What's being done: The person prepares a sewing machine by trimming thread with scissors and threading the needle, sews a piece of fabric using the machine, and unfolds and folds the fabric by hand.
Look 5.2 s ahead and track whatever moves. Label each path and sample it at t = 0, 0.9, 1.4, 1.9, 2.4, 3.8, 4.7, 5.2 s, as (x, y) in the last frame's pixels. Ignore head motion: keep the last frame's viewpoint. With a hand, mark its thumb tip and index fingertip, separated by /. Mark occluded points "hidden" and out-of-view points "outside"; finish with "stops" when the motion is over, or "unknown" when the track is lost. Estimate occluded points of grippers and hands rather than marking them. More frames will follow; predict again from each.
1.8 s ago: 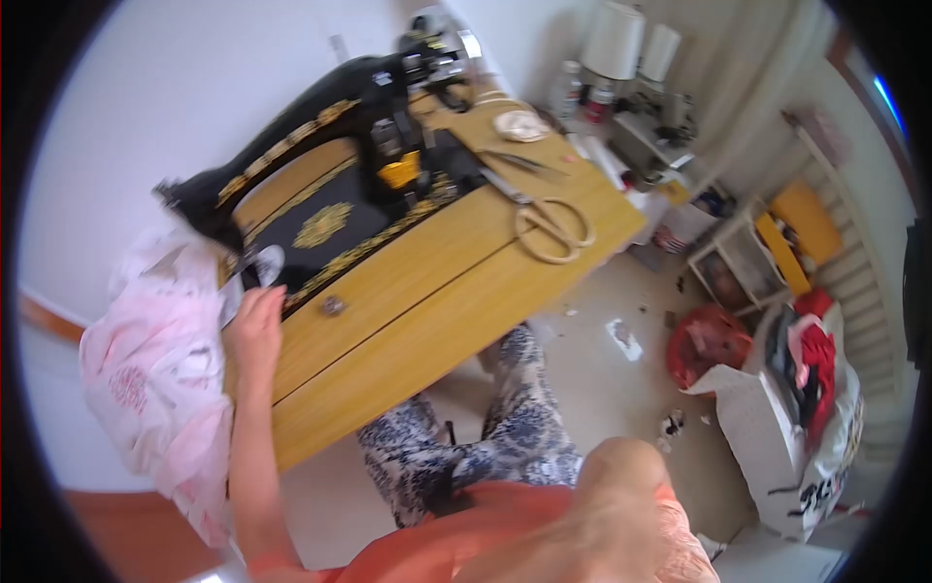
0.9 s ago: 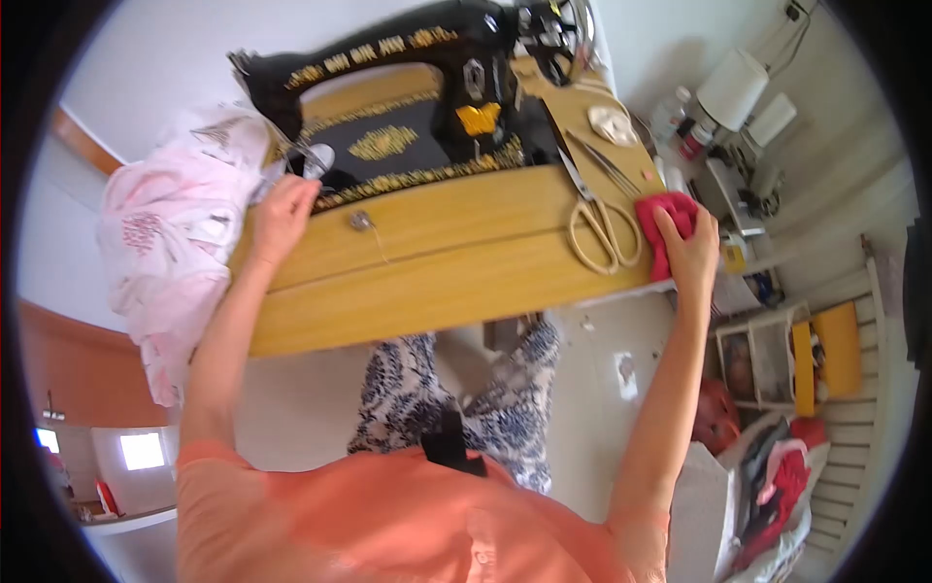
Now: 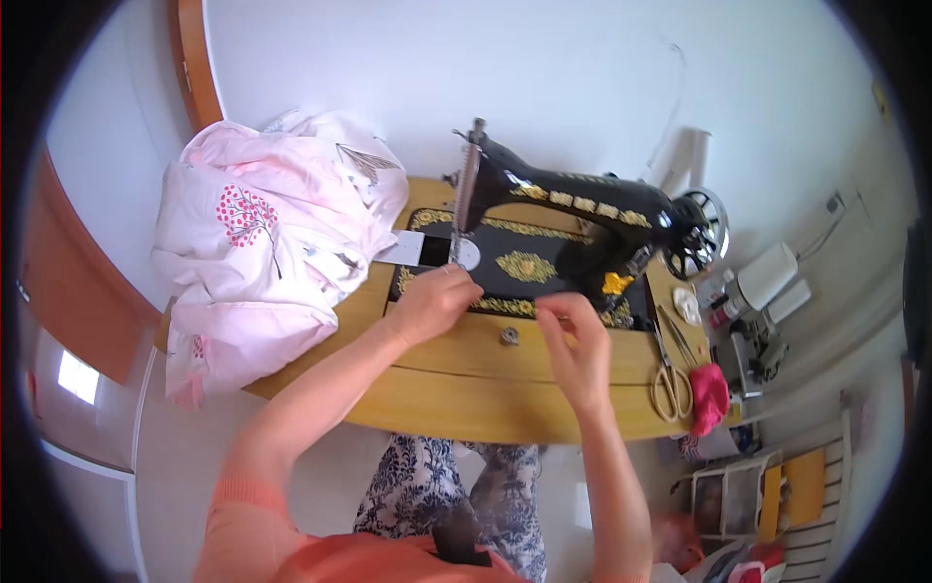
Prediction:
large scissors with beige handles: (666, 369) (666, 369) (666, 369) (666, 369) (666, 369) (503, 315) (483, 317) (556, 311)
thin white sewing thread: hidden (468, 261) (468, 266) (472, 270) (471, 268) (473, 277) stops
left hand: (471, 298)/(475, 294) (463, 281)/(465, 275) (461, 274)/(461, 270) (462, 275)/(462, 269) (460, 268)/(459, 270) (461, 279)/(467, 284) stops
right hand: (547, 315)/(547, 307) (466, 248)/(471, 249) (479, 286)/(475, 268) (481, 273)/(485, 272) (649, 348)/(652, 340) (494, 302)/(508, 337) (469, 317)/(499, 338) (545, 329)/(569, 311)

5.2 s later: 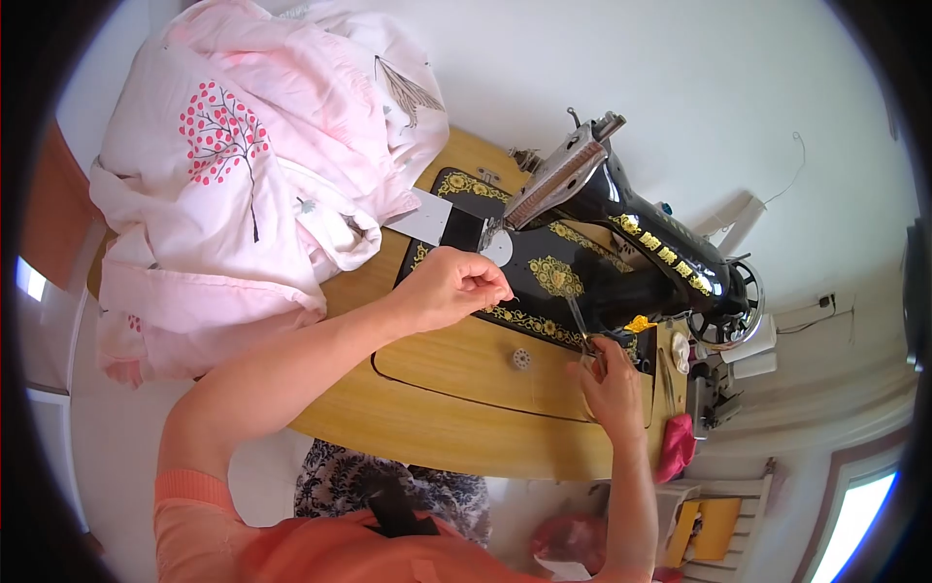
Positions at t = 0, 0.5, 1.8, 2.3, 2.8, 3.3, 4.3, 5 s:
large scissors with beige handles: (587, 347) (547, 340) (534, 327) (568, 343) (607, 367) stops
thin white sewing thread: (515, 297) (518, 280) (516, 286) (516, 284) (511, 284) (511, 284) (508, 285) (504, 274)
left hand: (502, 292)/(502, 297) (508, 275)/(512, 279) (505, 287)/(507, 289) (505, 281)/(504, 284) (498, 288)/(499, 284) (497, 286)/(499, 285) (500, 289)/(500, 289) (496, 279)/(495, 273)
right hand: (569, 362)/(595, 346) (540, 342)/(543, 358) (512, 326)/(530, 352) (531, 351)/(566, 334) (599, 375)/(610, 347) (554, 508)/(564, 493) (520, 303)/(524, 283) (511, 282)/(518, 277)

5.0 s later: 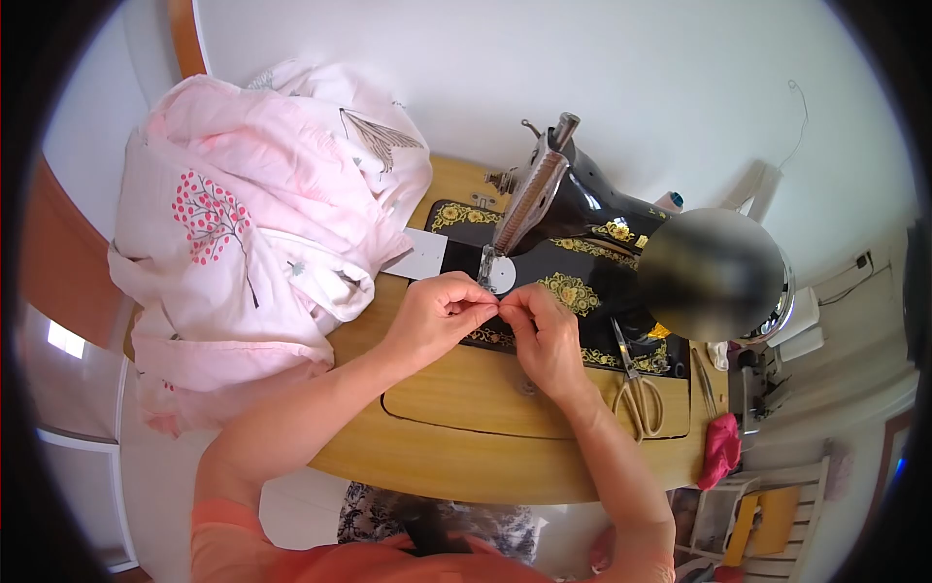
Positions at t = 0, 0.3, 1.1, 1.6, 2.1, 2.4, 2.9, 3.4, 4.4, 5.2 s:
thin white sewing thread: (499, 303) (486, 280) (484, 261) stops
left hand: (492, 310)/(492, 304) (479, 288)/(477, 286) (476, 260)/(475, 260) (480, 261)/(476, 260) (474, 264)/(472, 259) (479, 261)/(476, 260) stops
right hand: (508, 310)/(514, 305) (530, 298)/(536, 296) (525, 317)/(531, 314) stops

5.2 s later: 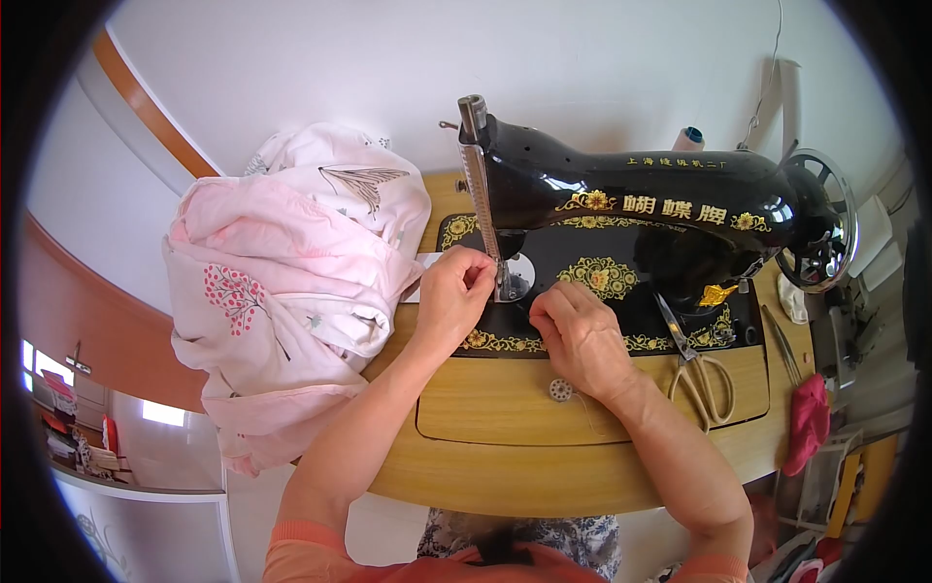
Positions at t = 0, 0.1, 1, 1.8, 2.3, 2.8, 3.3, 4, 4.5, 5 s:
small metal bobbin case with bobbin: (561, 389) (561, 389) (561, 389) (561, 389) (561, 389) (561, 389) (561, 389) (554, 384) (536, 390) (527, 388)
thin white sewing thread: (498, 264) (498, 264) (499, 266) (503, 267) (504, 266) (528, 292) (540, 294) hidden hidden hidden
left hand: (491, 268)/(485, 269) (491, 268)/(485, 269) (492, 270)/(489, 268) (493, 269)/(488, 269) (492, 275)/(490, 268) (497, 321)/(498, 312) (549, 411)/(556, 376) (543, 389)/(532, 361) (527, 414)/(515, 384) (527, 409)/(508, 385)
right hand: (544, 320)/(547, 316) (544, 320)/(547, 316) (542, 302)/(546, 293) (516, 275)/(518, 267) (517, 272)/(522, 270) (549, 292)/(556, 290) (562, 282)/(558, 280) (555, 402)/(547, 371) (538, 405)/(529, 373) (525, 397)/(534, 389)

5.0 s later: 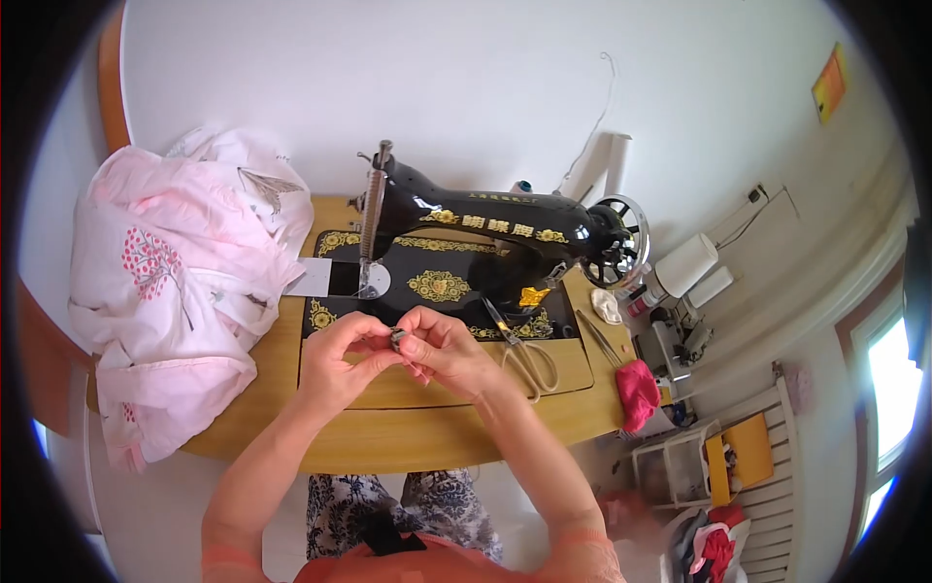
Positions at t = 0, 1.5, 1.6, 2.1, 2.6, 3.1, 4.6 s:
left hand: (398, 355)/(384, 336) (336, 284)/(331, 285) (337, 284)/(332, 286) (342, 285)/(339, 286) (349, 281)/(346, 282) (351, 283)/(347, 285) (349, 291)/(347, 288)
right hand: (399, 338)/(402, 341) (371, 309)/(366, 295) (367, 310)/(362, 298) (378, 303)/(366, 283) (379, 301)/(371, 281) (378, 300)/(370, 282) (382, 295)/(387, 293)

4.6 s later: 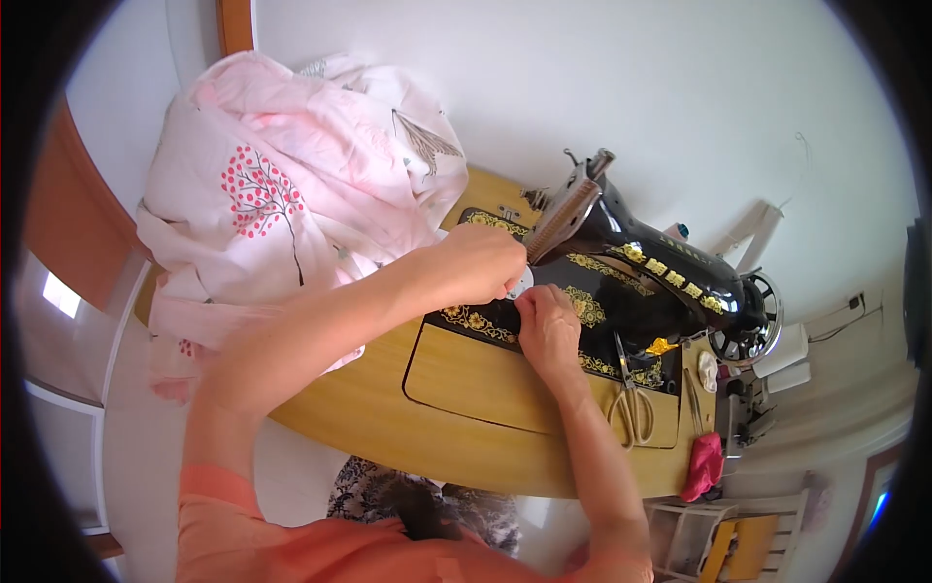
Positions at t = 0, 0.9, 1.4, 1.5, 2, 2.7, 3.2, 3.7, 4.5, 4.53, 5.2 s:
left hand: (498, 291)/(496, 287) (512, 318)/(511, 309) (504, 313)/(504, 312) (502, 310)/(503, 305) (503, 299)/(510, 285) (499, 308)/(511, 298) (500, 303)/(500, 295) (496, 301)/(496, 294) (494, 309)/(495, 305) (494, 310)/(494, 306) (488, 310)/(488, 309)
right hand: (524, 300)/(529, 300) (538, 304)/(534, 288) (520, 308)/(522, 302) (522, 305)/(524, 302) (524, 292)/(529, 288) (516, 316)/(517, 312) (511, 303)/(512, 287) (508, 302)/(511, 296) (596, 297)/(599, 280) (635, 298)/(640, 282) (780, 317)/(775, 318)

